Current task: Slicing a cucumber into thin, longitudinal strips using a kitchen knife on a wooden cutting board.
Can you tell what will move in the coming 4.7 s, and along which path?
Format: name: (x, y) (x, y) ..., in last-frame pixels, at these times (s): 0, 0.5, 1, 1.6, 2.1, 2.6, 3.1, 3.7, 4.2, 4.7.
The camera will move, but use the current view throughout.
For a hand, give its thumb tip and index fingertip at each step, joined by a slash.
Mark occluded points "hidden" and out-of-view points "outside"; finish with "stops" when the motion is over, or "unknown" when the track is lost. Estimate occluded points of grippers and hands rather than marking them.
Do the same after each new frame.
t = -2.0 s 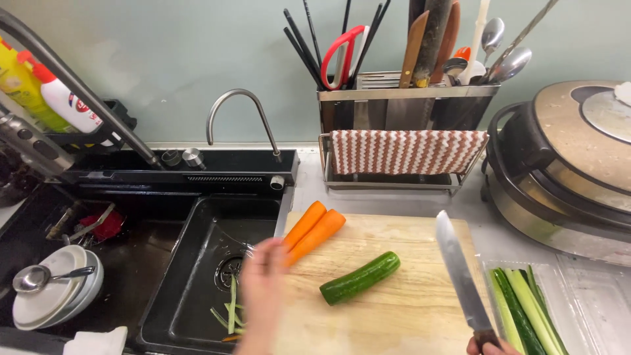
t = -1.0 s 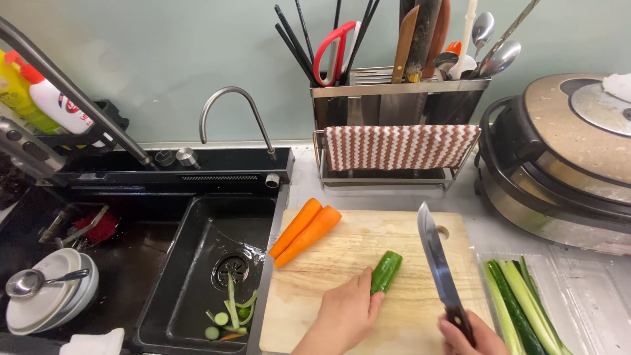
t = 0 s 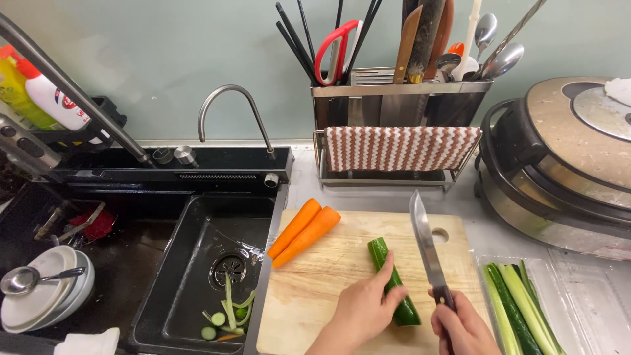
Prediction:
kitchen knife with dark handle: (431, 261) (413, 279) (395, 274) (392, 268) (381, 263) (391, 278) (401, 293) (375, 283) (406, 283) (437, 284)
cucumber: (393, 282) (389, 282) (389, 283) (387, 282) (379, 285) (384, 287) (397, 288) stops
cucumber spear: hidden hidden hidden hidden hidden hidden (369, 291) (368, 292) (366, 292) (347, 272)
left hand: (409, 292)/(391, 252) (414, 332)/(376, 254) (411, 336)/(366, 251) (410, 337)/(366, 251) (408, 338)/(365, 252) (411, 339)/(365, 252) (387, 345)/(353, 264) (387, 347)/(352, 266) (391, 342)/(351, 265) (421, 329)/(374, 256)
right hand: (440, 309)/(427, 297) (443, 340)/(437, 290) (424, 327)/(413, 280) (422, 323)/(411, 276) (407, 318)/(400, 272) unknown

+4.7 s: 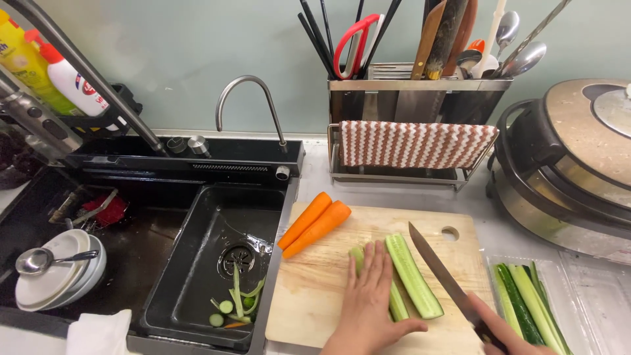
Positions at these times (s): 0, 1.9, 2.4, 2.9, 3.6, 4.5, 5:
kitchen knife with dark handle: (447, 281) hidden hidden (353, 337) (348, 326) (367, 299) (374, 272)
cucumber spear: (359, 264) (372, 289) (371, 282) (368, 285) (378, 296) (390, 310) (398, 319)
left hand: (430, 324)/(388, 249) (382, 285)/(345, 247) (381, 275)/(376, 243) (355, 249)/(373, 264) (365, 258)/(386, 276) (374, 276)/(418, 279) (387, 284)/(409, 265)

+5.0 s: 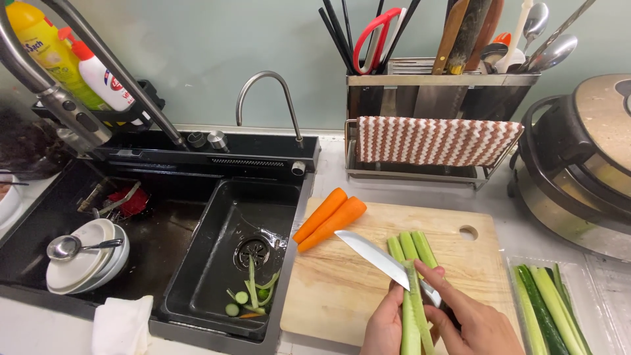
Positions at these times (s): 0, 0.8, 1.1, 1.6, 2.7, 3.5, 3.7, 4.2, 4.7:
kitchen knife with dark handle: (388, 266) (392, 220) (396, 237) (388, 265) (368, 318) (379, 292) (381, 290) (399, 266) (409, 230)
cucumber spear: (412, 314) (380, 296) (369, 290) stops
cucumber spear: (396, 250) (396, 250) (396, 250) (396, 250) (391, 267) (404, 285) (407, 289) (422, 300) (420, 302)
pale cucumber core strip: (422, 320) (409, 264) (349, 265) (266, 267) hidden hidden hidden hidden hidden
left hand: (402, 278)/(425, 260) (394, 265)/(379, 232) (333, 263)/(342, 245) (271, 270)/(271, 255) (379, 230)/(385, 211) (389, 242)/(399, 223) (393, 248)/(400, 227) (417, 265)/(415, 242) (407, 267)/(416, 248)
right hand: (430, 309)/(419, 262) (422, 266)/(413, 232) (404, 280)/(421, 241) (408, 305)/(422, 257) outside/(406, 307) (422, 340)/(419, 289) (428, 335)/(421, 283) (441, 311)/(431, 262) (446, 277)/(433, 239)

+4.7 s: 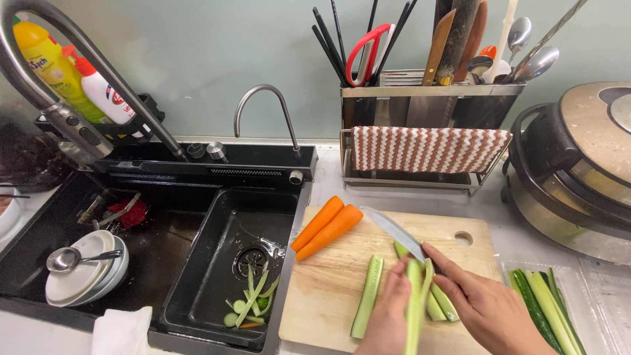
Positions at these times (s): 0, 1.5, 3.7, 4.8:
kitchen knife with dark handle: (402, 237) (401, 259) (374, 314) (390, 284)
cucumber spear: (414, 308) (392, 273) stops
cucumber spear: (426, 294) (426, 294) (395, 287) (417, 301)
pale cucumber core strip: (426, 286) (273, 259) hidden hidden
left hand: (400, 273)/(409, 254) (266, 256)/(264, 255) (380, 241)/(394, 225) (404, 255)/(418, 242)
right hand: (439, 282)/(425, 245) (414, 302)/(430, 256) outside/(404, 313) (437, 333)/(428, 280)

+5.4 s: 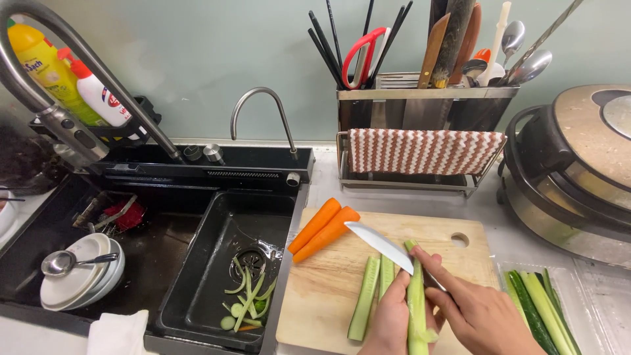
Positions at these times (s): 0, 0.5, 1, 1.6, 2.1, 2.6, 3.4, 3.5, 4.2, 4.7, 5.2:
kitchen knife with dark handle: (392, 253) (399, 220) (431, 250) (421, 249) (365, 328) (369, 319) (379, 287) (379, 287) (402, 246) (405, 224) (428, 261)
cucumber: (438, 282) (438, 282) (438, 282) (400, 290) (384, 280) (390, 281) (404, 297) (404, 297) (424, 311) (406, 299) (406, 293)
cucumber spear: (417, 306) (403, 276) (391, 249) stops
pale cucumber core strip: (418, 291) (418, 258) (270, 242) hidden hidden hidden hidden hidden hidden hidden hidden
pale cucumber core strip: hidden hidden hidden hidden hidden hidden hidden hidden (433, 310) (424, 263) (241, 276)
left hand: (406, 273)/(424, 252) (389, 256)/(385, 221) (269, 263)/(277, 246) (395, 251)/(387, 230) (372, 230)/(381, 218) (378, 234)/(389, 219) (386, 244)/(401, 230) (388, 245)/(402, 232) (410, 265)/(438, 254) (422, 276)/(422, 242) (244, 268)/(238, 251)
right hand: (433, 293)/(416, 248) (429, 263)/(419, 226) (434, 288)/(453, 238) (410, 304)/(409, 275) (449, 345)/(399, 316) outside/(404, 302) (424, 332)/(411, 282) (426, 333)/(411, 282) (441, 287)/(423, 246) (436, 272)/(422, 234) (436, 300)/(445, 265)

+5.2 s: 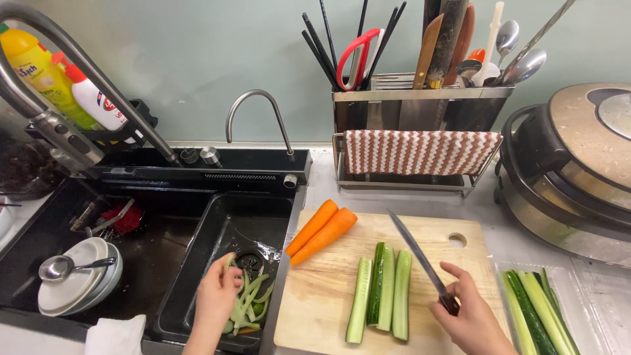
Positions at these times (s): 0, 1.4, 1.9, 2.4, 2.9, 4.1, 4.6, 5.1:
kitchen knife with dark handle: (424, 262) (428, 280) (428, 288) (439, 293) (451, 300) hidden hidden (444, 292)
cucumber: (402, 295) (421, 289) stops
pale cucumber core strip: (237, 281) (222, 302) stops
left hand: (240, 273)/(233, 255) (433, 324)/(411, 267) (435, 325)/(410, 265) (434, 325)/(409, 265) (438, 325)/(411, 265) (435, 324)/(409, 265) (411, 278)/(405, 273) (411, 274)/(406, 279)
right hand: (433, 301)/(441, 266) (451, 329)/(444, 282) (454, 340)/(443, 292) unknown

